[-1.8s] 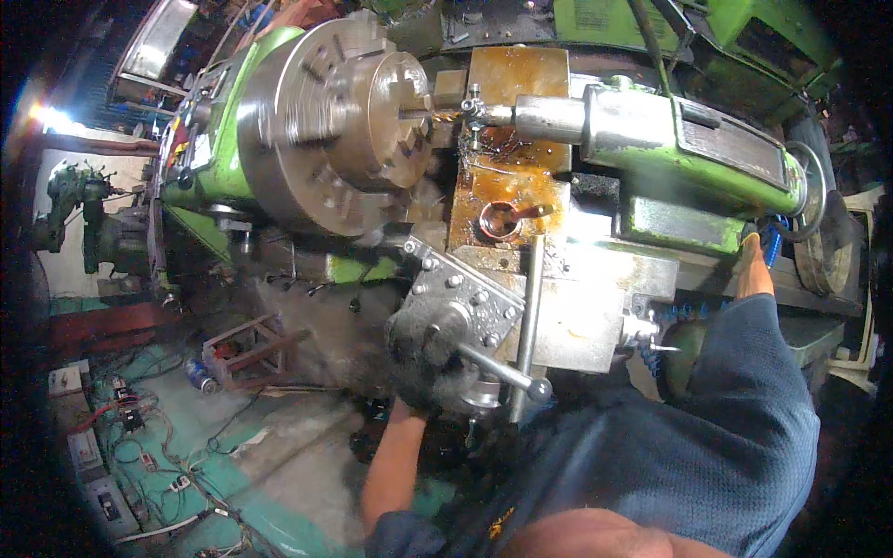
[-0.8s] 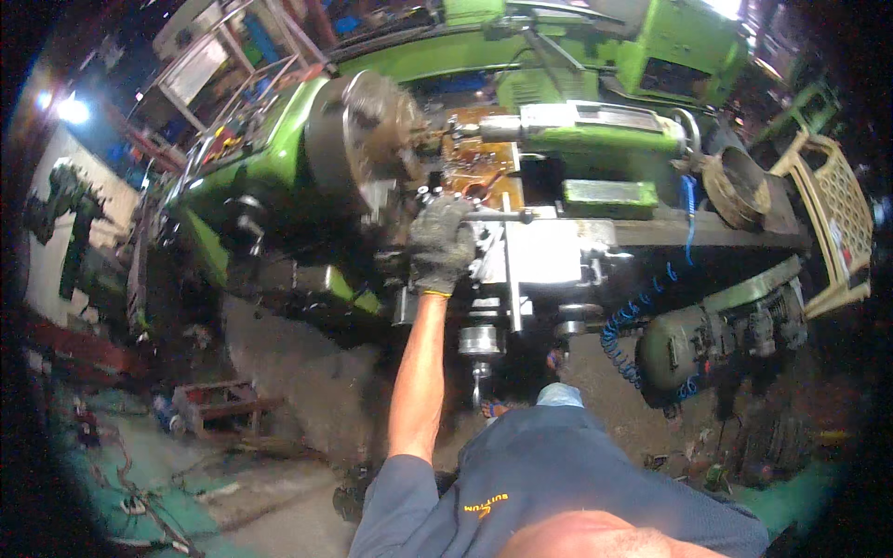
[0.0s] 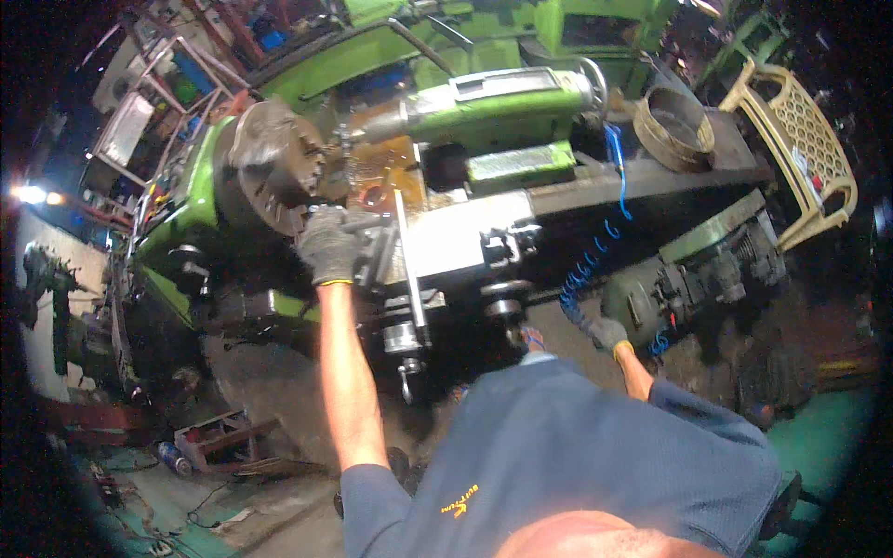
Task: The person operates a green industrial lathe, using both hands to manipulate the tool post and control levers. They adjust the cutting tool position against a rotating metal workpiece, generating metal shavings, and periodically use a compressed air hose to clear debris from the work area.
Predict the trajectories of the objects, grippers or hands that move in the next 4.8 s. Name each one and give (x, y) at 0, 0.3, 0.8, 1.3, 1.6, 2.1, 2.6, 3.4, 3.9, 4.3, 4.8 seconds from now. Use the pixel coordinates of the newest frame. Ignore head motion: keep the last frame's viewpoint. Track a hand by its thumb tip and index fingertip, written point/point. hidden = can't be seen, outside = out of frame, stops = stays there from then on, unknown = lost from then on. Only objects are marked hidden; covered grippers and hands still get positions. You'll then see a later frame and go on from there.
left hand: (357, 224)/(350, 217) (347, 224)/(339, 227) (335, 231)/(326, 232) (336, 230)/(328, 236) (335, 231)/(326, 235) (337, 232)/(331, 231) (349, 223)/(344, 225) (366, 212)/(362, 215) (365, 211)/(362, 217) (363, 214)/(359, 215) (350, 246)/(345, 221)
right hand: (594, 327)/(600, 328) (613, 249)/(615, 247) (594, 172)/(590, 167) (591, 174)/(595, 176) (590, 176)/(595, 175) (589, 172)/(594, 172) (575, 167)/(575, 157) (442, 216)/(451, 208) (443, 215)/(453, 208) (443, 215)/(453, 208) (462, 222)/(469, 207)

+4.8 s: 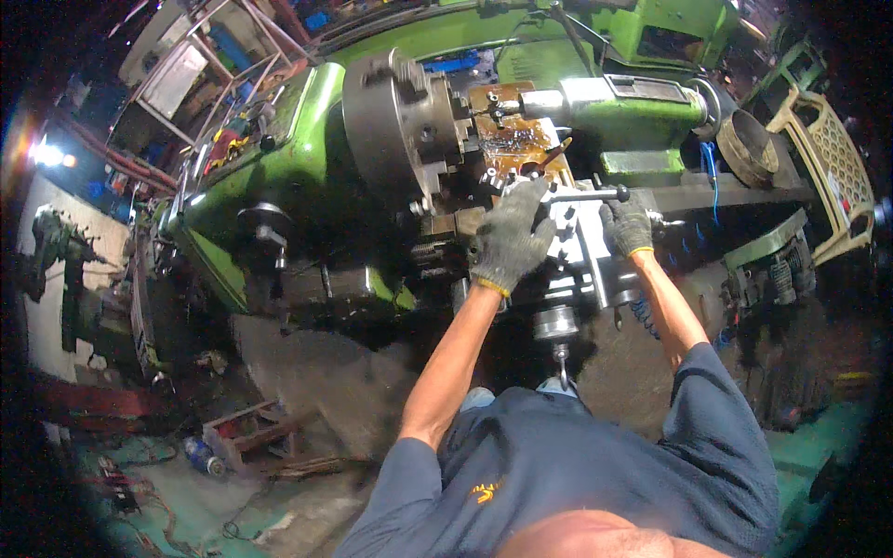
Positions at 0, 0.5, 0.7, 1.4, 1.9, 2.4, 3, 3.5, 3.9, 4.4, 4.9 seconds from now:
bent metal spindle control lever: hidden (394, 287) (394, 287) (394, 287) (394, 287) (394, 287) (397, 290) (398, 297) (407, 313) (406, 319) (407, 303)
left hand: (544, 219)/(540, 190) (328, 205)/(319, 194) (274, 137)/(270, 133) (270, 131)/(272, 131) (274, 129)/(277, 132) (277, 131)/(275, 129) (404, 311)/(395, 300) (405, 324)/(404, 327) (424, 346)/(422, 343) (426, 349)/(424, 343) (431, 328)/(426, 316)

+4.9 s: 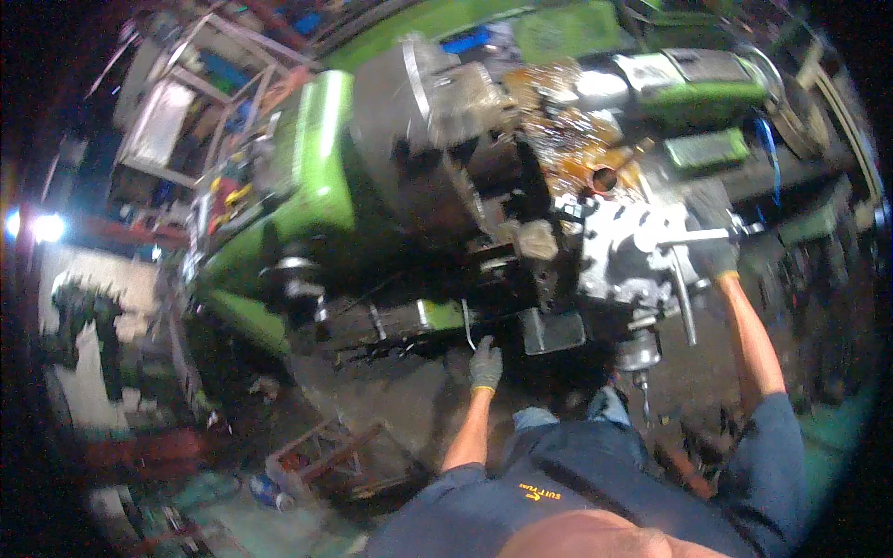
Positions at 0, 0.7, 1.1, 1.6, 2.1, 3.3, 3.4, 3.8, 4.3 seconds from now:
left hand: (496, 349)/(488, 335) (720, 236)/(707, 213) (726, 218)/(700, 223) (713, 212)/(693, 224) (710, 210)/(690, 223) (709, 209)/(690, 224) (709, 210)/(689, 224) (707, 210)/(687, 225) (709, 210)/(691, 218)
right hand: (692, 221)/(691, 204) (681, 222)/(679, 198) (679, 216)/(677, 199) (675, 214)/(676, 193) stops

